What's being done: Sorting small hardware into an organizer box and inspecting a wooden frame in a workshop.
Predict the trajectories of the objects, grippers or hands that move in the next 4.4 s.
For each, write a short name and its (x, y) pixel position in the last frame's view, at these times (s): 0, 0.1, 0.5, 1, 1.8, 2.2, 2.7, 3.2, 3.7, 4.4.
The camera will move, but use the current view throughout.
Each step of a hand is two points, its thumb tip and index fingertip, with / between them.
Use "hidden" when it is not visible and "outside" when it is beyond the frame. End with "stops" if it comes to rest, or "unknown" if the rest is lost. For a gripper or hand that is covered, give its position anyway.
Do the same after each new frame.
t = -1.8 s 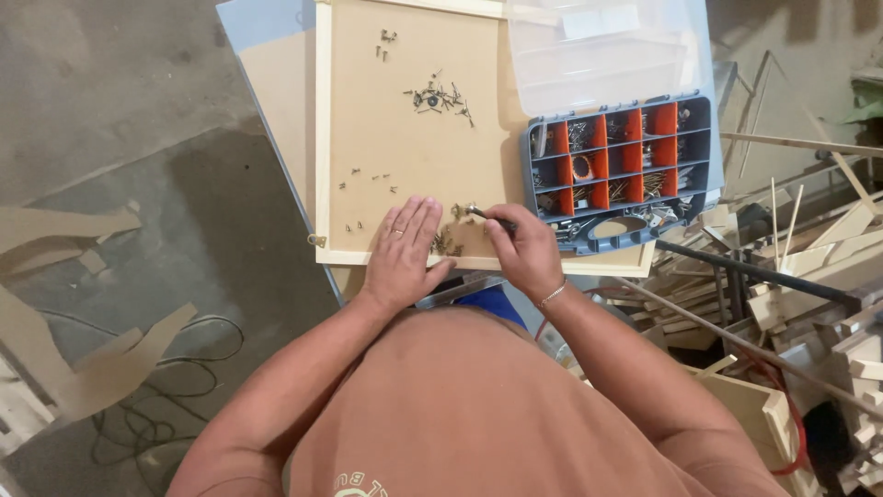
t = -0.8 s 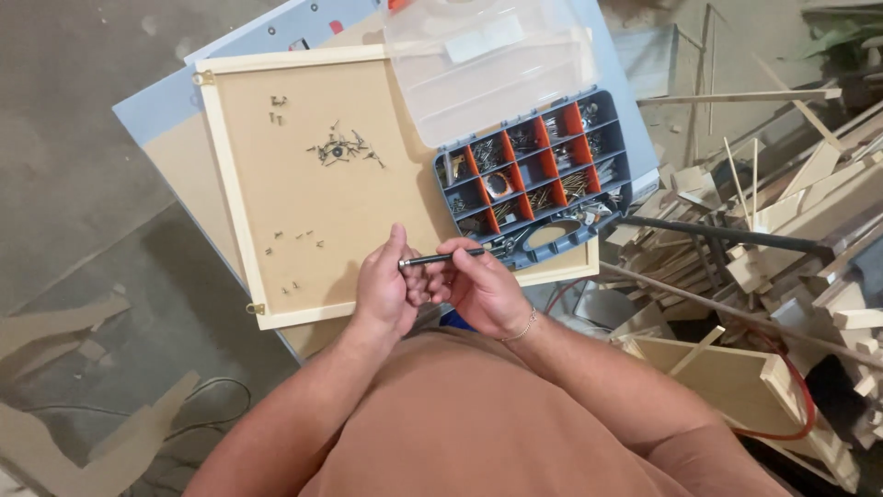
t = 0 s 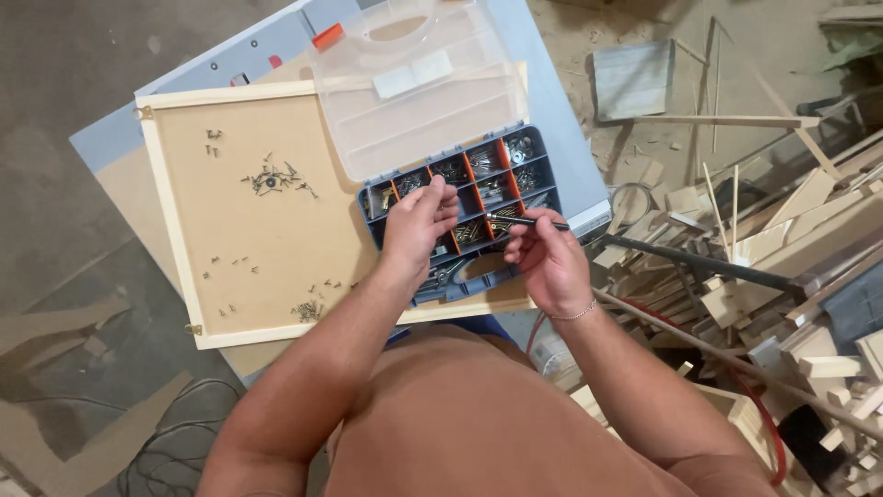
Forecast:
black magnetic pickup tool: (527, 221) (536, 218) (529, 216) (381, 312) (261, 336) (306, 295) (389, 264) (495, 212) (524, 218) (353, 304)
bunch of small brass screws: (308, 309) (308, 309) (308, 309) (291, 318) (264, 331) (291, 303) (310, 303) stops
left hand: (438, 176)/(453, 192) (443, 172)/(456, 185) (442, 171)/(463, 180) (296, 280)/(312, 278) (240, 327)/(253, 318) (243, 319)/(259, 310) (345, 260)/(358, 281) (451, 197)/(457, 226) (460, 195)/(471, 204) (234, 270)/(250, 270)
right hand: (542, 219)/(529, 213) (550, 216)/(536, 209) (542, 212)/(529, 207) (381, 322)/(376, 311) (264, 343)/(259, 331) (310, 288)/(311, 287) (400, 257)/(389, 260) (521, 211)/(505, 212) (540, 214)/(527, 211) (352, 310)/(351, 300)

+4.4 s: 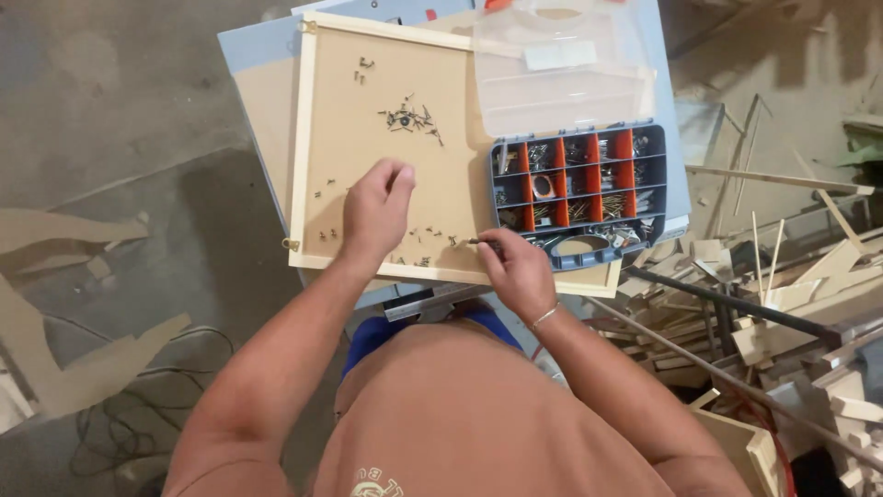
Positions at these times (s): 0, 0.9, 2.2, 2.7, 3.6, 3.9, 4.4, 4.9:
black magnetic pickup tool: (480, 242) (433, 253) (628, 195) (641, 194) (427, 257) (446, 243) (494, 225) (622, 195)
bunch of small brass screws: (435, 244) (418, 257) hidden hidden (414, 259) (432, 245) (462, 225) (587, 185)
left hand: (410, 172)/(415, 179) (405, 259)/(408, 256) (600, 196)/(601, 179) (601, 182)/(587, 178) (375, 252)/(369, 255) (406, 275)/(398, 275) (434, 243)/(422, 219) (431, 227)/(422, 230)
right hand: (479, 247)/(478, 238) (436, 256)/(430, 249) (642, 198)/(635, 189) (652, 201)/(648, 191) (425, 263)/(420, 254) (445, 247)/(443, 238) (507, 222)/(497, 218) (631, 196)/(625, 192)

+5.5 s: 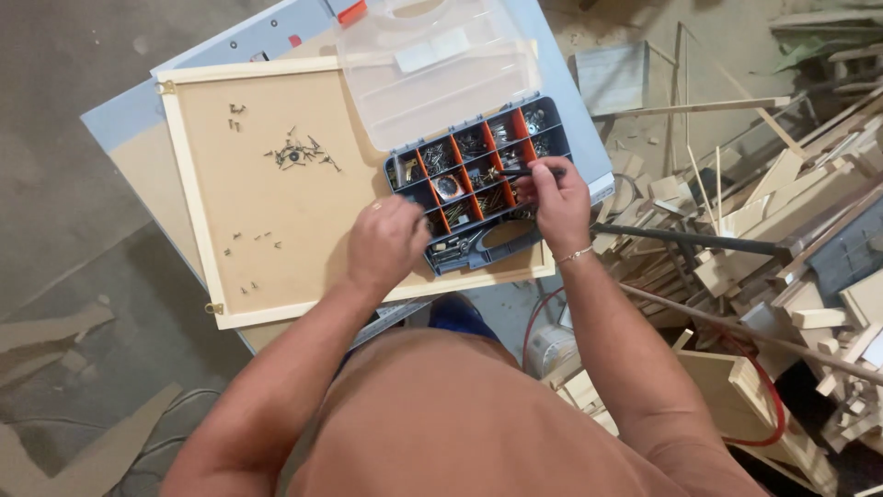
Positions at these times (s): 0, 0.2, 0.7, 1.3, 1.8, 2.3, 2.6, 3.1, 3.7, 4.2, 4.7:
black magnetic pickup tool: (527, 171) (526, 173) (535, 173) (549, 183) (379, 290) (369, 267) (417, 242) (524, 190) (524, 194) (489, 218) (558, 191)
left hand: (425, 220)/(418, 222) (489, 183)/(481, 171) (503, 171)/(498, 162) (493, 178)/(484, 167) (325, 205)/(321, 217) (330, 273)/(329, 270) (375, 239)/(396, 248) (492, 172)/(497, 195) (399, 230)/(389, 216) (393, 259)/(392, 261) (482, 173)/(482, 174)
right hand: (540, 166)/(531, 165) (541, 169)/(534, 166) (546, 173)/(539, 168) (564, 181)/(554, 176) (375, 296)/(369, 289) (373, 267)/(368, 261) (431, 235)/(420, 231) (551, 189)/(538, 186) (546, 188)/(536, 185) (505, 211)/(499, 208) (571, 177)/(563, 180)

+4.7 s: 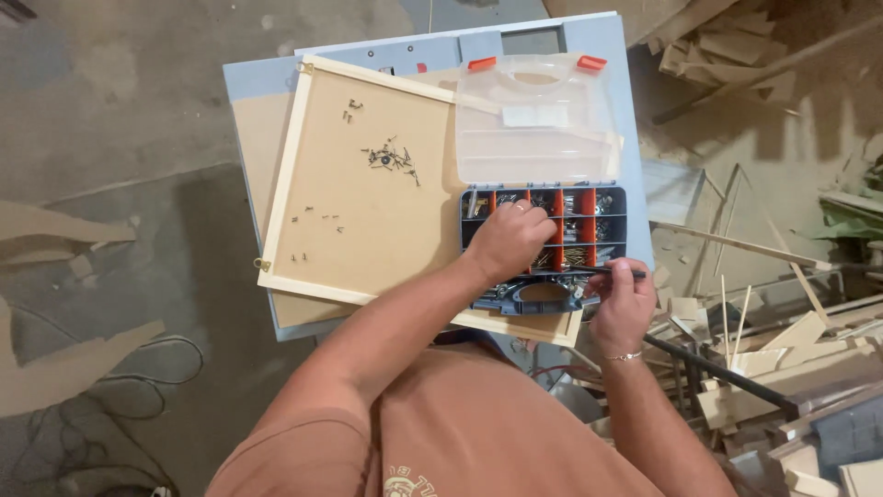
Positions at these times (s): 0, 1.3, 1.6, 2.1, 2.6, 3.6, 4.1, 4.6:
black magnetic pickup tool: (607, 271) (411, 141) (408, 147) (389, 125) (501, 210) (550, 248) (515, 248) (522, 252)
left hand: (544, 231)/(543, 233) (413, 220)/(405, 171) (406, 226)/(399, 180) (402, 210)/(394, 183) (387, 143)/(384, 149) (487, 210)/(494, 207) (487, 224)/(498, 235) (488, 234)/(490, 237)
right hand: (623, 262)/(614, 263) (410, 141)/(412, 136) (407, 144)/(409, 142) (391, 125)/(390, 121) (512, 201)/(501, 202) (552, 239)/(554, 244) (518, 241)/(519, 243) (544, 249)/(536, 254)

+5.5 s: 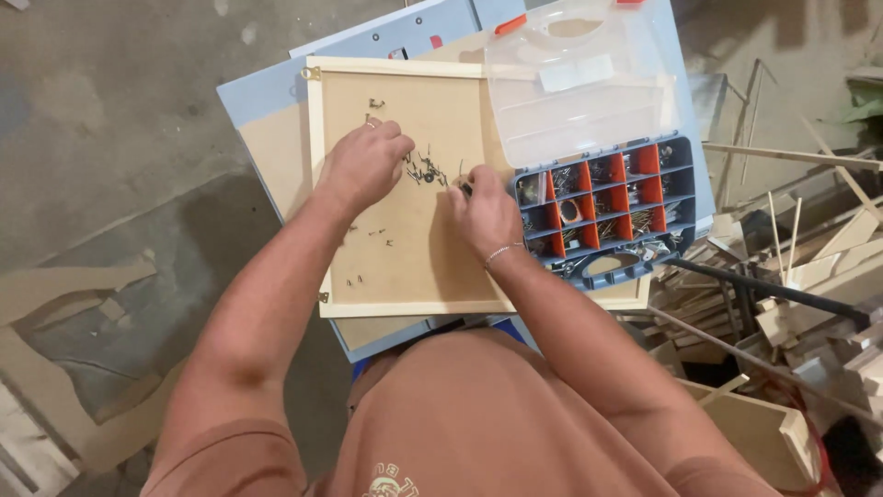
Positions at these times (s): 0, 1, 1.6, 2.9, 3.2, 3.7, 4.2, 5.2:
black magnetic pickup tool: (466, 188) (540, 228) (472, 231) (569, 222) (489, 205) (440, 175) (435, 172) (547, 223)
bunch of dark nails and screws: (425, 171) (425, 171) (425, 171) (425, 171) (425, 171) (425, 167) (430, 171) (446, 180)
left hand: (399, 157)/(398, 155) (434, 191)/(438, 185) (398, 158)/(399, 153) (498, 212)/(490, 212) (502, 222)/(499, 226) (418, 168)/(410, 173) (423, 165)/(416, 169) (428, 167)/(425, 168)
right hand: (453, 193)/(471, 185) (522, 230)/(526, 229) (463, 235)/(472, 209) (551, 211)/(556, 206) (472, 204)/(473, 192) (440, 183)/(446, 177) (449, 183)/(445, 178) (533, 222)/(540, 214)

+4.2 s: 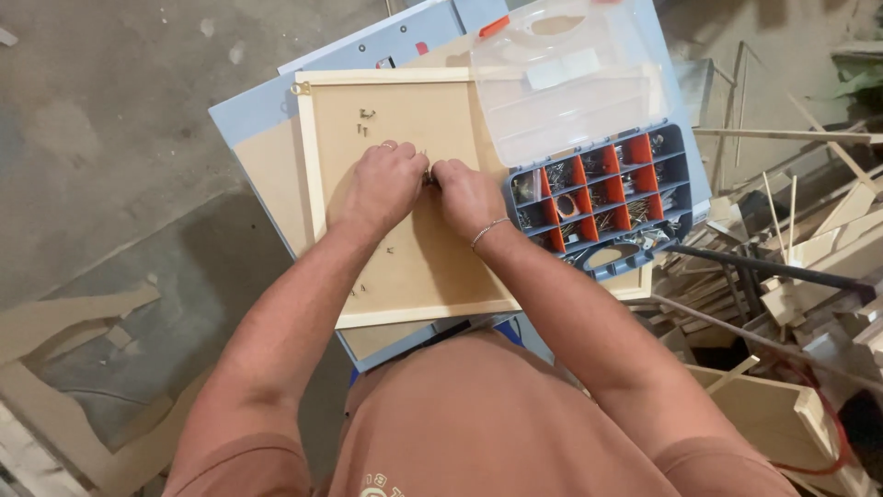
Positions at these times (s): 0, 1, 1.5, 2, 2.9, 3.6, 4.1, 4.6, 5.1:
black magnetic pickup tool: (432, 178) (546, 220) (437, 188) (434, 191) (545, 241) (581, 231) (605, 218) (629, 205) (427, 171)
left hand: (419, 172)/(413, 177) (425, 173)/(421, 175) (381, 137)/(375, 131) (416, 161)/(419, 164) (451, 178)/(456, 186) (535, 222)/(533, 218) (525, 203)/(537, 209) (497, 228)/(497, 221) (392, 186)/(381, 182)
right hand: (446, 188)/(442, 183) (532, 220)/(538, 212) (453, 196)/(444, 186) (447, 196)/(444, 193) (525, 225)/(525, 227) (554, 221)/(551, 228) (535, 251)/(541, 250) (610, 199)/(614, 198) (421, 175)/(428, 174)

